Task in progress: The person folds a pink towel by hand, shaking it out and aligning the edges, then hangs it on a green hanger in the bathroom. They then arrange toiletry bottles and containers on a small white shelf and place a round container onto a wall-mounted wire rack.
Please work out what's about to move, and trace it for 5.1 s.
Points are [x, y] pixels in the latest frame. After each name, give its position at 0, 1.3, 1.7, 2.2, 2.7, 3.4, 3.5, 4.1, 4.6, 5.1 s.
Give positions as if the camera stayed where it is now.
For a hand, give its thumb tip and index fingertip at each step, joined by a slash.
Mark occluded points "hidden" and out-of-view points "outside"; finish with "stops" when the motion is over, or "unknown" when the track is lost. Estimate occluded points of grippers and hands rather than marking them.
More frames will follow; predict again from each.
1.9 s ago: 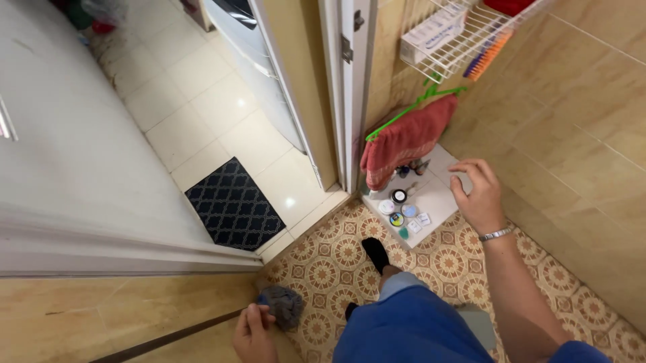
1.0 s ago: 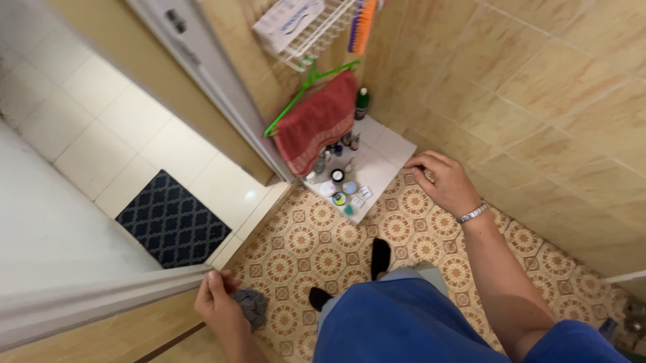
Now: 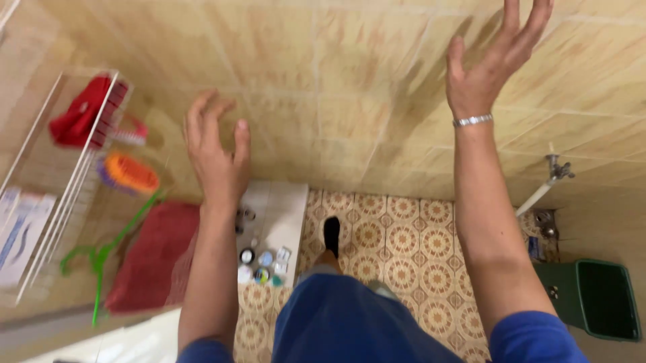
left hand: [240, 125]/[230, 108] [287, 100]/[280, 78] [311, 156]/[295, 145] [331, 224]/[307, 226] [267, 296]/[239, 302] outside outside [292, 325]/[286, 336] [309, 284]/[307, 291] [320, 284]/[320, 290]
right hand: [459, 43]/[508, 0] [367, 99]/[361, 95] [361, 135]/[353, 133] [359, 179]/[344, 178] [329, 210]/[314, 206] [279, 249]/[266, 250] [273, 253]/[260, 255] [277, 252]/[273, 254] [275, 252]/[264, 246] [270, 255]/[258, 241]

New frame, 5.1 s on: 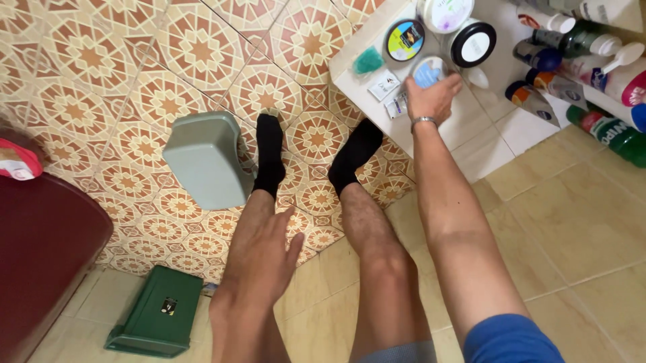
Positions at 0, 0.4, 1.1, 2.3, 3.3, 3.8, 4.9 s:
round jar with light blue and white lid: [429, 74] [394, 150] hidden hidden hidden hidden hidden
left hand: [300, 232]/[290, 208] [294, 254]/[293, 229] unknown
right hand: [408, 77]/[451, 75] [376, 145]/[402, 141] unknown

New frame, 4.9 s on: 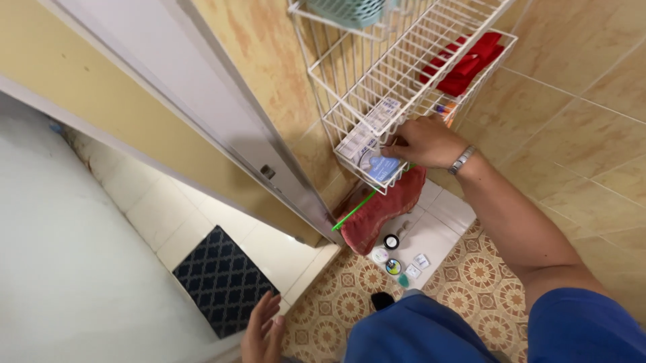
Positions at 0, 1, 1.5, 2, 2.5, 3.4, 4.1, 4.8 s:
left hand: [279, 315]/[267, 295] [284, 315]/[271, 295] [269, 316]/[259, 295] [210, 314]/[209, 292] [250, 297]/[256, 272] outside [416, 308]/[421, 281] [390, 292]/[389, 286]
right hand: [386, 153]/[395, 148] [388, 167]/[400, 149] [397, 149]/[403, 131] [422, 250]/[422, 242] outside outside outside [419, 355]/[420, 351]

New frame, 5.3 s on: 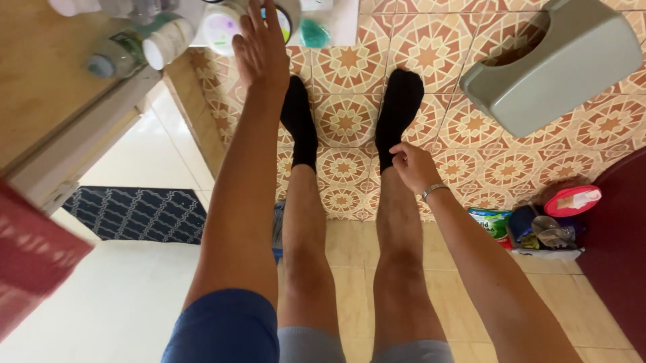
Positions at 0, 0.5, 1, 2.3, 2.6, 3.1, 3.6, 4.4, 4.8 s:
round black tin with yellow and blue label: [277, 24] [275, 19] [293, 42] hidden hidden hidden outside outside hidden
left hand: [270, 37]/outside [276, 28]/outside [329, 46]/outside unknown
right hand: [381, 145]/[379, 136] [418, 147]/[414, 139] [403, 142]/[401, 132] unknown

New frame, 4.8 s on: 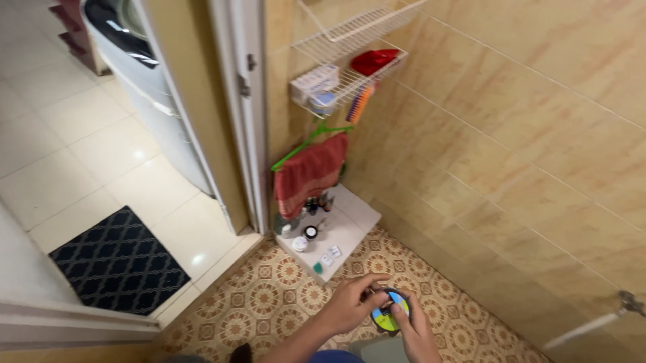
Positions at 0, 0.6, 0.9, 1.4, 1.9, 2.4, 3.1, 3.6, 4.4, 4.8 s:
round black tin with yellow and blue label: [391, 311] [416, 315] [427, 304] [383, 235] [357, 172] [343, 90] [323, 89] [325, 94] [324, 102] [321, 99]
left hand: [381, 294]/[385, 284] [416, 300]/[415, 291] [427, 282]/[426, 283] [376, 229]/[383, 221] [350, 169]/[354, 161] [317, 142]/[330, 144] [276, 140]/[285, 136] [319, 128]/[304, 105] [316, 122]/[307, 110] [315, 118]/[305, 107]
right hand: [396, 304]/[391, 293] [425, 305]/[408, 295] [436, 299]/[421, 287] [393, 230]/[387, 225] [352, 195]/[362, 162] [342, 114]/[348, 87] [328, 110]/[326, 96] [332, 95]/[329, 85] [329, 100]/[326, 98] [324, 95]/[325, 91]

